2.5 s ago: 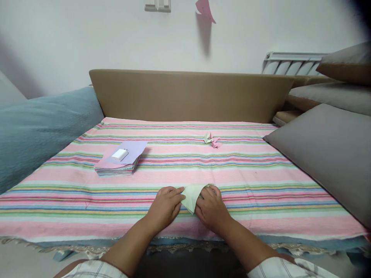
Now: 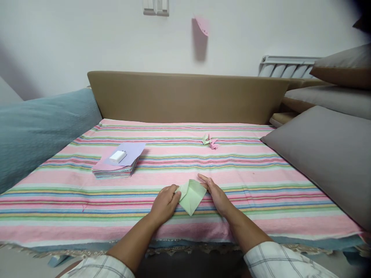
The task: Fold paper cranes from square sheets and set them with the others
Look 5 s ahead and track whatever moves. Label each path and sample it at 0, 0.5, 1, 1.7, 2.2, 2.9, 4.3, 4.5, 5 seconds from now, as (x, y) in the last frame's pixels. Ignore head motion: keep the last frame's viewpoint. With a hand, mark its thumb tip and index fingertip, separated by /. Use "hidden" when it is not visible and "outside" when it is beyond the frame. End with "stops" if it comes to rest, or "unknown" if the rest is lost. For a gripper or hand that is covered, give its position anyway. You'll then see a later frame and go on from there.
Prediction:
left hand: (180, 191)/(178, 198) (180, 191)/(179, 197) (183, 195)/(186, 190) (188, 205)/(190, 207) (185, 210)/(190, 206) (185, 211)/(192, 200) (183, 211)/(191, 200) (180, 214)/(188, 201) (176, 211)/(180, 209)
right hand: (209, 178)/(198, 174) (207, 183)/(195, 176) (203, 187)/(193, 180) (197, 190)/(192, 190) (199, 197)/(193, 194) (195, 193)/(188, 188) (206, 198)/(200, 201) (205, 197)/(201, 201) (202, 198)/(203, 203)

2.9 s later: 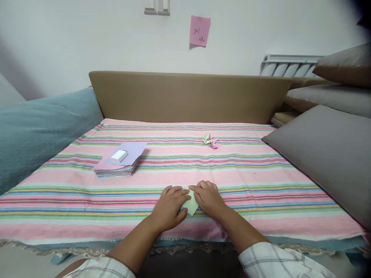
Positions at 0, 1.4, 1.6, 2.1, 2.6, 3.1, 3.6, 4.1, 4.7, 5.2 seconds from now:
light green origami paper: (191, 202) (192, 200) (191, 201) (190, 201) (190, 200) (191, 193) (188, 190) stops
left hand: (185, 210)/(193, 199) (184, 211)/(192, 199) (181, 213)/(189, 200) (177, 210)/(181, 209) (181, 205)/(180, 206) (190, 206)/(193, 196) (186, 194)/(182, 191) (185, 194)/(180, 184) (187, 197)/(186, 181) (185, 195)/(181, 185)
right hand: (196, 192)/(189, 188) (206, 198)/(201, 200) (206, 197)/(202, 201) (203, 197)/(204, 202) (197, 198)/(197, 193) (195, 192)/(198, 182) (198, 192)/(196, 184) (197, 186)/(196, 181) (195, 187)/(195, 186) (194, 189)/(194, 181)

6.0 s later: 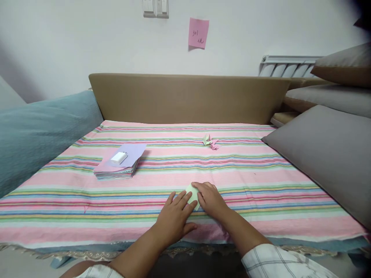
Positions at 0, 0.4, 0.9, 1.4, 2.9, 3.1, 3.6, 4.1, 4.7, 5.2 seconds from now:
light green origami paper: (191, 194) (191, 194) (190, 197) (188, 198) (194, 196) (194, 196) (195, 195) (194, 196) (195, 196) (191, 202)
left hand: (194, 228)/(198, 203) (194, 229)/(197, 202) (187, 223)/(187, 202) (187, 223)/(187, 203) (189, 222)/(195, 201) (189, 222)/(195, 202) (189, 221)/(195, 202) (189, 221)/(193, 205) (188, 221)/(193, 205) (190, 217)/(189, 196)
right hand: (200, 194)/(191, 184) (198, 193)/(190, 181) (194, 191)/(188, 187) (191, 195)/(187, 193) (206, 194)/(196, 190) (209, 194)/(200, 193) (211, 195)/(202, 193) (202, 202)/(194, 200) (206, 194)/(198, 193) (199, 196)/(195, 193)

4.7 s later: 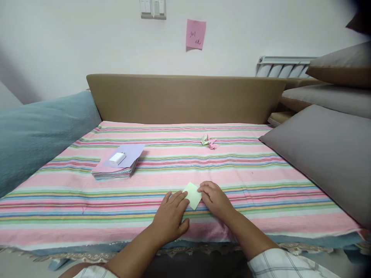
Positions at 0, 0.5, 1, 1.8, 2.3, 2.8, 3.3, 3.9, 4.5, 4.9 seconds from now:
light green origami paper: (192, 195) (189, 201) (189, 201) (182, 200) (183, 200) (184, 200) (183, 200) (184, 202) (186, 198) (187, 195)
left hand: (186, 220)/(191, 204) (188, 217)/(188, 195) (185, 209)/(185, 202) (172, 199)/(173, 200) (180, 203)/(182, 207) (182, 203)/(187, 203) (182, 204)/(185, 206) (194, 224)/(190, 199) (189, 206)/(191, 201) (189, 205)/(193, 200)
right hand: (204, 194)/(196, 193) (197, 195)/(193, 193) (195, 198)/(190, 194) (191, 203)/(187, 195) (191, 202)/(185, 195) (191, 202)/(185, 193) (191, 203)/(184, 193) (191, 202)/(187, 195) (193, 200)/(188, 197) (193, 198)/(192, 198)

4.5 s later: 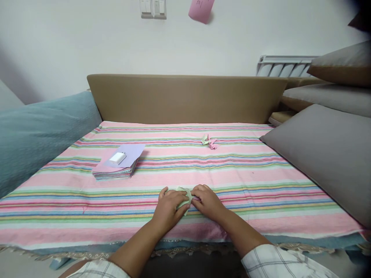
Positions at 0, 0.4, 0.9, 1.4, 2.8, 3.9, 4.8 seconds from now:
left hand: (188, 206)/(191, 201) (189, 205)/(193, 200) (189, 205)/(192, 200) (192, 211)/(193, 202) (187, 202)/(184, 189) (185, 201)/(193, 201) (186, 202)/(193, 203)
right hand: (192, 200)/(188, 196) (193, 198)/(192, 198) (194, 202)/(190, 196) (193, 205)/(193, 197) (196, 186)/(192, 189) (200, 189)/(195, 187) (199, 195)/(197, 198)

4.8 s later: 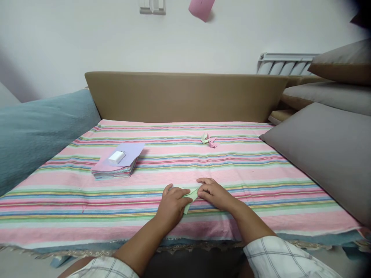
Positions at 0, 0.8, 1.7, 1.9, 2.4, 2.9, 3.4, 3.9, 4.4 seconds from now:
light green origami paper: (190, 197) (190, 198) (188, 199) (188, 199) (184, 201) (183, 200) stops
left hand: (186, 201)/(193, 202) (186, 201)/(192, 198) (186, 202)/(190, 199) (185, 202)/(189, 197) (183, 200)/(182, 192) (181, 202)/(180, 200) (179, 203)/(175, 207) (177, 197)/(178, 194) (174, 197)/(179, 198)
right hand: (199, 194)/(198, 197) (198, 190)/(194, 190) (195, 194)/(187, 193) (195, 194)/(186, 192) (190, 198)/(183, 193) (188, 199)/(183, 194) (187, 197)/(188, 199) (187, 199)/(188, 200) (187, 198)/(182, 194)

